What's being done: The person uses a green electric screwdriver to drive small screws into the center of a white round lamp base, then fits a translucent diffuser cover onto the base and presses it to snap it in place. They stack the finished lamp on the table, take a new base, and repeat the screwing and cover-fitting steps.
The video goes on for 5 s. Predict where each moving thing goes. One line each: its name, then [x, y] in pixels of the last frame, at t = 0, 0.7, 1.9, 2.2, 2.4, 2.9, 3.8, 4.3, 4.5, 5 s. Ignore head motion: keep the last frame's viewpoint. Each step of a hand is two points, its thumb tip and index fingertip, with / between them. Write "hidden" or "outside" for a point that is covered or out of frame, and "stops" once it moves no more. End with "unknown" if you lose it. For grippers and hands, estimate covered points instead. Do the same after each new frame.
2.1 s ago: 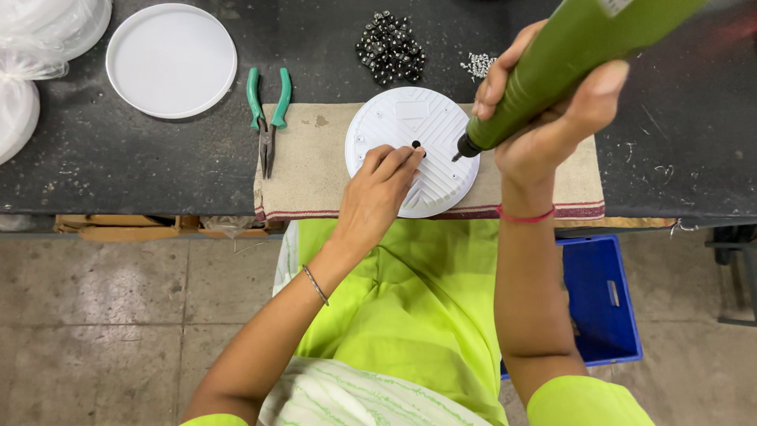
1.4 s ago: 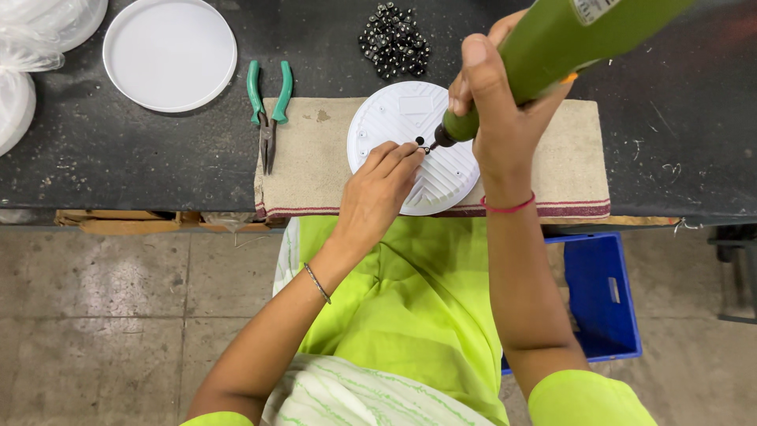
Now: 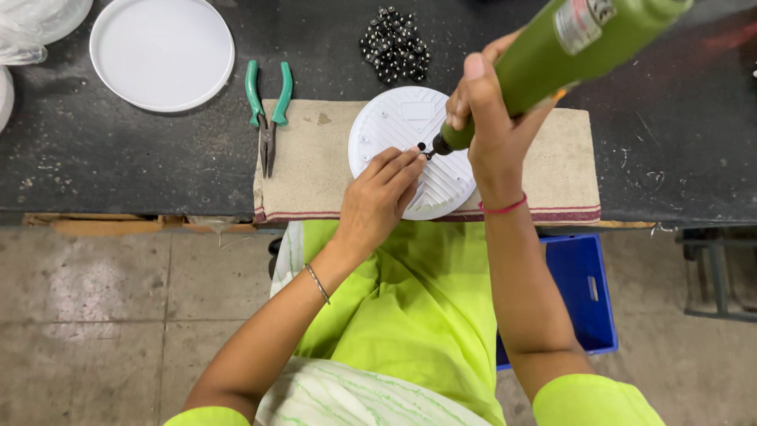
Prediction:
green electric screwdriver: [550, 62] [561, 61] [552, 49] [552, 53] [550, 54] [533, 37] [529, 15] stops
white round lamp base: [415, 153] [414, 152] [414, 152] [413, 152] [412, 151] [414, 151] [393, 170] [366, 135] [383, 143] [401, 143]
left hand: [414, 181]/[420, 156] [416, 173]/[407, 138] [420, 171]/[402, 124] [421, 172]/[403, 123] [421, 174]/[403, 125] [418, 172]/[393, 118] [374, 219]/[372, 197] [339, 221]/[359, 191] [347, 216]/[370, 193] [357, 205]/[374, 196]
right hand: [475, 58]/[487, 61] [492, 53]/[498, 70] [492, 38]/[498, 51] [491, 46]/[497, 57] [486, 51]/[492, 68] [469, 33]/[473, 38] [501, 113]/[478, 126] [500, 111]/[480, 125] [493, 110]/[480, 122] [472, 152]/[498, 118]

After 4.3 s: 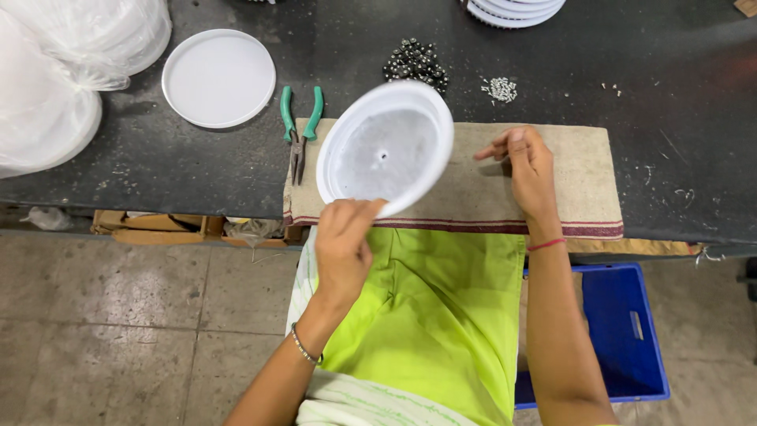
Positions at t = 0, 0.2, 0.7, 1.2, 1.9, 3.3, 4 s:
white round lamp base: [384, 150] [401, 159] [418, 160] [443, 155] [443, 155] [443, 155] [443, 161]
translucent round diffuser cover: [219, 78] [219, 78] [219, 78] [219, 78] [230, 78] [408, 204] [442, 165]
left hand: [359, 232]/[377, 203] [367, 228]/[389, 206] [377, 218]/[393, 209] [356, 182]/[378, 160] [213, 112]/[205, 108] [342, 207]/[340, 179] [396, 165]/[392, 133]
right hand: [518, 132]/[498, 146] [511, 131]/[498, 143] [490, 171]/[516, 139] [537, 175]/[556, 168] [548, 152]/[561, 150] [471, 228]/[478, 193] [498, 183]/[505, 162]

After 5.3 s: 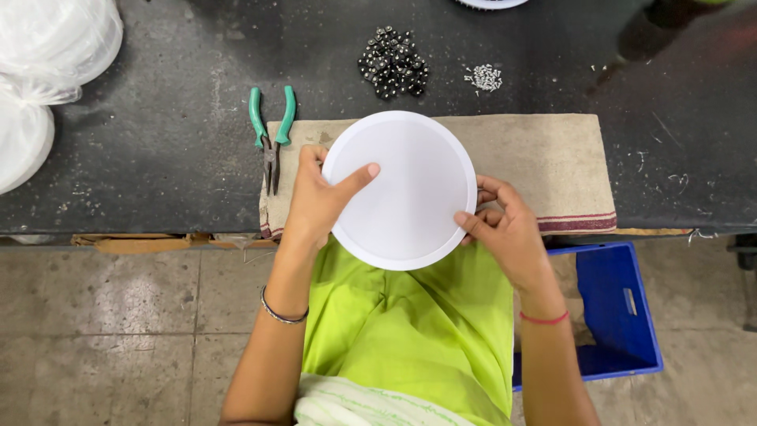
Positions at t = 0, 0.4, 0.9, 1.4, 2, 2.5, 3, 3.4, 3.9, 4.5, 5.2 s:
white round lamp base: [399, 189] [403, 163] [406, 211] [399, 217] [397, 219] [395, 220] [395, 220] [393, 218] [392, 220] [394, 219] [377, 162]
translucent round diffuser cover: [399, 191] [406, 185] hidden hidden hidden hidden hidden hidden hidden hidden [383, 177]
left hand: [371, 167]/[335, 157] [377, 194]/[357, 137] [383, 243]/[393, 221] [380, 252]/[384, 231] [385, 251]/[383, 233] [382, 253]/[382, 235] [368, 250]/[382, 233] [353, 248]/[380, 231] [347, 252]/[380, 232] [372, 251]/[394, 231] [353, 180]/[345, 156]
right hand: [460, 217]/[470, 183] [443, 189]/[476, 134] [438, 228]/[434, 203] [432, 235]/[426, 211] [432, 239]/[427, 213] [431, 240]/[426, 214] [428, 242]/[427, 214] [422, 243]/[425, 213] [425, 241]/[425, 213] [425, 241]/[426, 213] [397, 199]/[461, 126]

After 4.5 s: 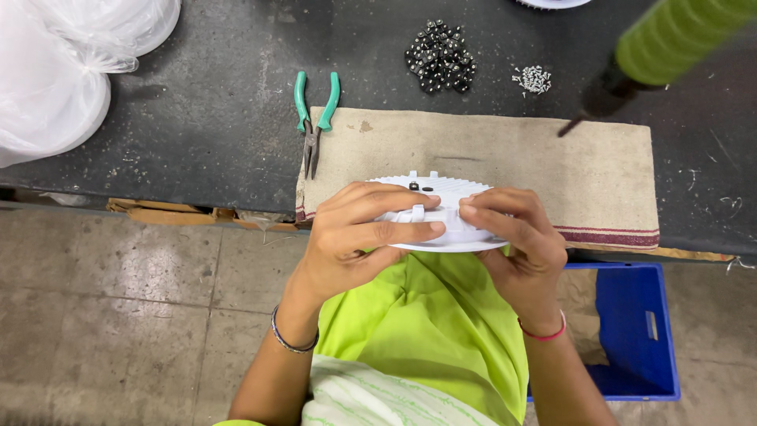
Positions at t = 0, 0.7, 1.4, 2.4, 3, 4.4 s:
white round lamp base: [435, 214] [420, 155] [425, 155] [483, 213] [472, 218] [474, 209]
small silver screw: hidden hidden hidden hidden [504, 225] [482, 214]
left hand: [408, 244]/[435, 226] [397, 172]/[392, 147] [399, 170]/[397, 142] [436, 235]/[485, 218] [439, 243]/[465, 197] [444, 229]/[468, 197]
right hand: [460, 239]/[467, 212] [431, 195]/[507, 126] [432, 185]/[496, 143] [523, 95]/[529, 93] [533, 236]/[522, 222] [609, 40]/outside

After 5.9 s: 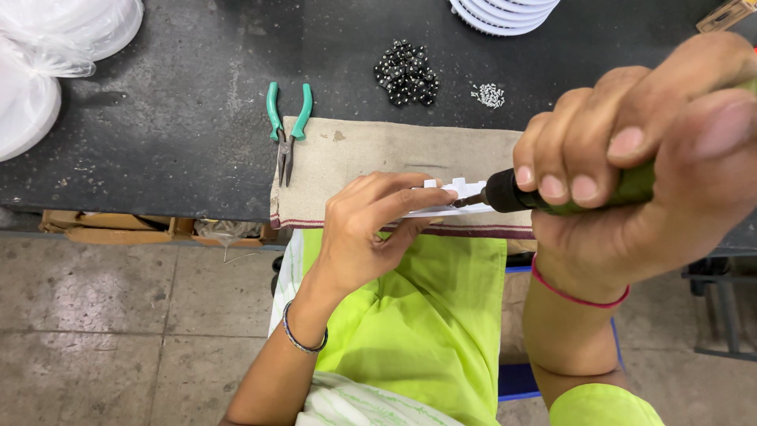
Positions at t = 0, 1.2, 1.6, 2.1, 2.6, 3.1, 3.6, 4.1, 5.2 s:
green electric screwdriver: [627, 178] [683, 18] [639, 83] stops
white round lamp base: [440, 199] [441, 203] [429, 206] [437, 160] [432, 209] [434, 216] [445, 218] [449, 214] [429, 222]
left hand: [417, 223]/[445, 190] [419, 223]/[440, 175] [376, 218]/[397, 196] [377, 197]/[360, 150] [414, 221]/[432, 191] [397, 229]/[424, 210] [411, 236]/[453, 215] [409, 229]/[446, 209] [405, 236]/[426, 209]
right hand: [731, 111]/[629, 162] outside/[631, 6] [613, 134]/[568, 91] [447, 204]/[464, 165] [452, 222]/[453, 189] [515, 242]/[507, 199] [510, 89]/[510, 85] [474, 83]/[473, 83] [483, 240]/[470, 221]

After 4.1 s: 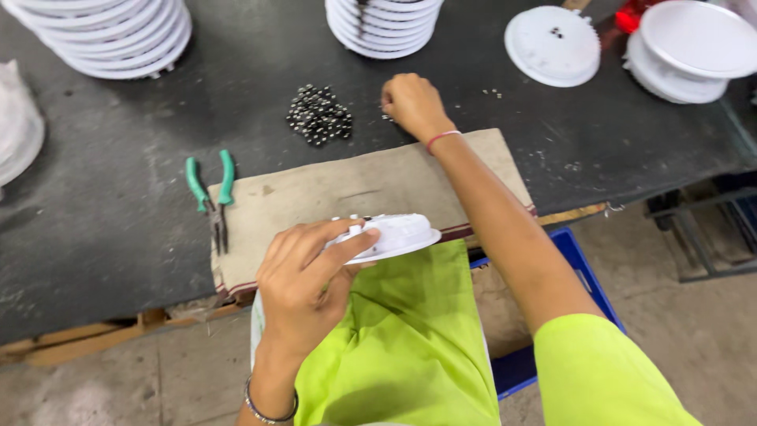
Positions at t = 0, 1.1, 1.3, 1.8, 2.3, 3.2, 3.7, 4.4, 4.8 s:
green electric screwdriver: [476, 90] [476, 90] [476, 90] hidden hidden [498, 56] [513, 102] hidden hidden
white round lamp base: [376, 238] [360, 250] [356, 250] [345, 252] [351, 252] [361, 215] [366, 221] [356, 250] [359, 254]
small silver screw: hidden hidden hidden [350, 270] hidden hidden hidden [375, 267] [371, 274]
left hand: [345, 262]/[368, 235] [345, 269]/[350, 240] [343, 267]/[343, 243] [339, 269]/[326, 253] [337, 267]/[341, 247] [360, 228]/[358, 206] [348, 244]/[354, 220] [337, 275]/[334, 239] [339, 278]/[341, 235]
right hand: [390, 104]/[390, 104] [413, 252]/[395, 239] [393, 254]/[375, 244] [366, 270]/[348, 261] [381, 262]/[362, 260] outside/[479, 2] [476, 63]/[490, 66] [408, 258]/[383, 253] [430, 266]/[375, 270]

